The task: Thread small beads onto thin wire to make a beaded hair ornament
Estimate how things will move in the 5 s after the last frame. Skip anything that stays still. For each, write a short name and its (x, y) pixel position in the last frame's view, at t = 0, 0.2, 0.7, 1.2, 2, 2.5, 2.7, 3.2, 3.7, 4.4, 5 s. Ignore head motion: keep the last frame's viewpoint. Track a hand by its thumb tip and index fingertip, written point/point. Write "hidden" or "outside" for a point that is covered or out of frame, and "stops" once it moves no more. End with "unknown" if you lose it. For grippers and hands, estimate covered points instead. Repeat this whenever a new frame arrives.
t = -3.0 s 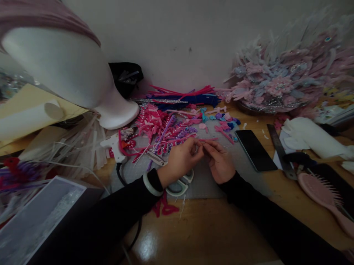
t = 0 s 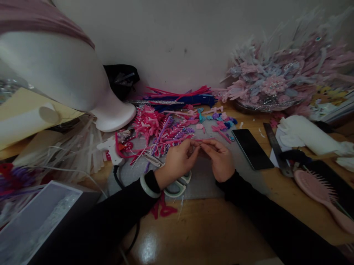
thin wire strung with small pearl beads: (197, 144) (197, 144) (197, 144) (197, 147) (196, 147) (196, 146) (196, 145) (200, 146) (202, 149) (208, 145) (213, 142)
right hand: (203, 146)/(203, 142) (203, 146)/(204, 142) (202, 145)/(203, 142) (202, 145)/(203, 142) (201, 145)/(202, 142) (201, 146)/(203, 143) (202, 145)/(204, 143) (204, 147)/(205, 143) (205, 149)/(203, 148) (218, 138)/(220, 134) (226, 133)/(229, 129)

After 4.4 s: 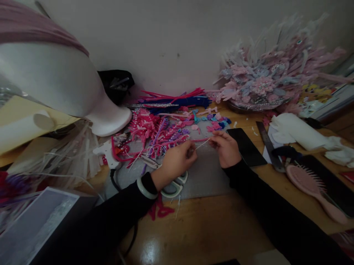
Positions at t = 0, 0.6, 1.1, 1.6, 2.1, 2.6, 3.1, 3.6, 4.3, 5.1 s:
thin wire strung with small pearl beads: (202, 144) (207, 142) (197, 141) (196, 144) (199, 141) (202, 137) (205, 134) (208, 135) (214, 145) (205, 169)
left hand: (193, 153)/(194, 151) (197, 152)/(198, 149) (193, 142)/(193, 146) (195, 144)/(195, 148) (194, 144)/(192, 146) (187, 146)/(185, 148) (188, 145)/(190, 144) (187, 144)/(198, 143) (207, 175)/(209, 177) (196, 143)/(194, 147)
right hand: (212, 137)/(214, 134) (218, 132)/(221, 128) (205, 138)/(204, 130) (199, 145)/(196, 147) (206, 141)/(202, 143) (215, 132)/(212, 135) (223, 128)/(219, 130) (225, 128)/(222, 129) (226, 126)/(223, 126) (195, 153)/(192, 152)

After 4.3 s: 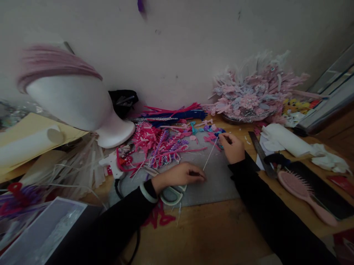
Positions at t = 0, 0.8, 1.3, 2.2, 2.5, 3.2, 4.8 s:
thin wire strung with small pearl beads: (210, 154) (202, 175) (198, 177) (197, 178) stops
left hand: (204, 181)/(207, 183) (194, 152)/(193, 156) (193, 161)/(191, 158) (193, 156)/(191, 157) stops
right hand: (220, 136)/(218, 136) (194, 161)/(191, 160) (194, 160)/(193, 161) (198, 154)/(196, 155) (194, 160)/(191, 158) (196, 156)/(196, 156) (191, 153)/(193, 159)

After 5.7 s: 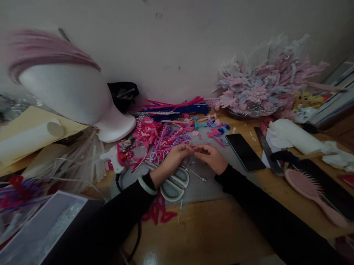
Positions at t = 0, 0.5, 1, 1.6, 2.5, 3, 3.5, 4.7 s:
right hand: (194, 154)/(193, 150) (195, 152)/(194, 153) (195, 150)/(197, 155) (199, 147)/(202, 150) (202, 152)/(202, 148) (206, 152)/(205, 145) (203, 146)/(203, 150) (196, 155)/(196, 150)

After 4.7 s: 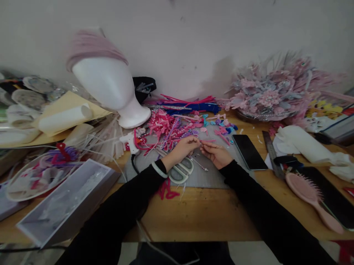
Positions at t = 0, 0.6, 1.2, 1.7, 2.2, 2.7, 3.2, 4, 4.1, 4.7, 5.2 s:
right hand: (202, 147)/(203, 142) (203, 143)/(203, 140) (205, 144)/(203, 141) (203, 144)/(203, 141) (202, 145)/(203, 142) (203, 145)/(204, 142) (203, 144)/(204, 143) (203, 152)/(200, 145) (202, 150)/(199, 144) (203, 149)/(198, 141) (204, 153)/(201, 150)

